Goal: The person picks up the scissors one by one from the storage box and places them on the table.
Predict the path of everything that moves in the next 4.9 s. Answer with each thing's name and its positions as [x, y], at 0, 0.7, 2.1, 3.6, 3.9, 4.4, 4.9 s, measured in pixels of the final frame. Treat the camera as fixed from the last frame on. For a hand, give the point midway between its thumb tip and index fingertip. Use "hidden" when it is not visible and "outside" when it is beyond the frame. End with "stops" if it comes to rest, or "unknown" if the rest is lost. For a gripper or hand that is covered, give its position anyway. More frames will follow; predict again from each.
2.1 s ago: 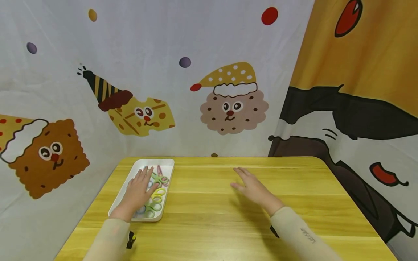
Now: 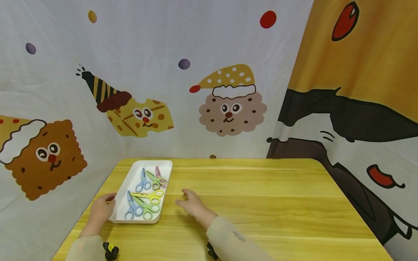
white plastic tray: [142, 191] [142, 191] [143, 191] [161, 191] [166, 190] [175, 190] [183, 190]
left hand: [113, 198] [113, 199] [115, 200] [135, 200] [140, 200] [149, 199] [158, 199]
right hand: [179, 196] [168, 202] [164, 205] [184, 205] [189, 204] [198, 205] [208, 205]

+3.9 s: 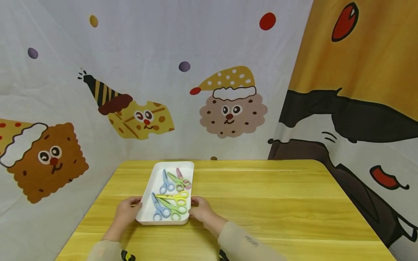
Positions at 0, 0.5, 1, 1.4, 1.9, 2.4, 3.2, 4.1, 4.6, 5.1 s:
white plastic tray: [167, 192] [176, 192] [184, 192] [190, 192] [195, 192] [201, 192] [209, 192] [218, 192] stops
left hand: [141, 202] [150, 201] [159, 201] [165, 200] [171, 201] [177, 201] [186, 202] [195, 202] stops
right hand: [190, 206] [199, 207] [209, 207] [215, 207] [220, 207] [227, 208] [236, 207] [245, 207] stops

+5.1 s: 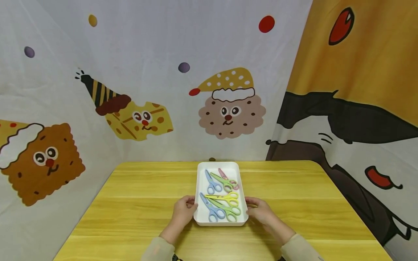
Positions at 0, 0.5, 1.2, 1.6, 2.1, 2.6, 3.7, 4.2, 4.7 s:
right hand: [247, 208] [247, 208] [240, 192] [229, 188] [221, 181] [219, 179] [223, 185] stops

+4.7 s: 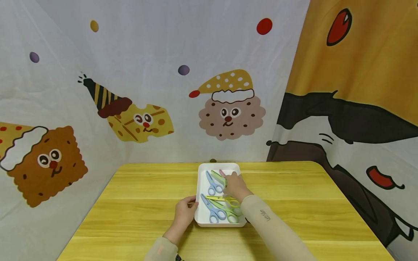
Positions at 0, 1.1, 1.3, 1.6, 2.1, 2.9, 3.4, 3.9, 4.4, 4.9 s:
green scissors: [221, 179] [225, 174] [227, 174] [231, 173] [235, 173] [242, 172] [247, 172] [253, 174] [256, 177] [257, 179]
right hand: [225, 188] [229, 180] [231, 180] [235, 180] [238, 180] [247, 178] [252, 178] [257, 181] [261, 184] [262, 186]

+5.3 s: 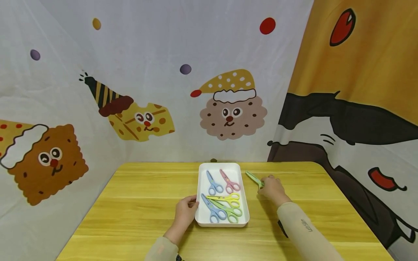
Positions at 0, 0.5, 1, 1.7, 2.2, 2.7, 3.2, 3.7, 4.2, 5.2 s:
right hand: [262, 188] [263, 189] [263, 188] [263, 188] [262, 188] [262, 188] [261, 186] [256, 177] [248, 175] [223, 175]

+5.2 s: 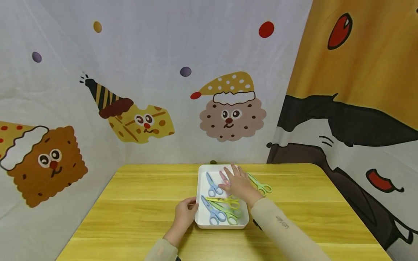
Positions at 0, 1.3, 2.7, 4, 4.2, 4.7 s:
blue scissors: [213, 186] [213, 186] [211, 183] [210, 182] [211, 181] [217, 179]
right hand: [223, 177] [211, 186] [212, 193] [213, 193] [214, 192] [220, 186]

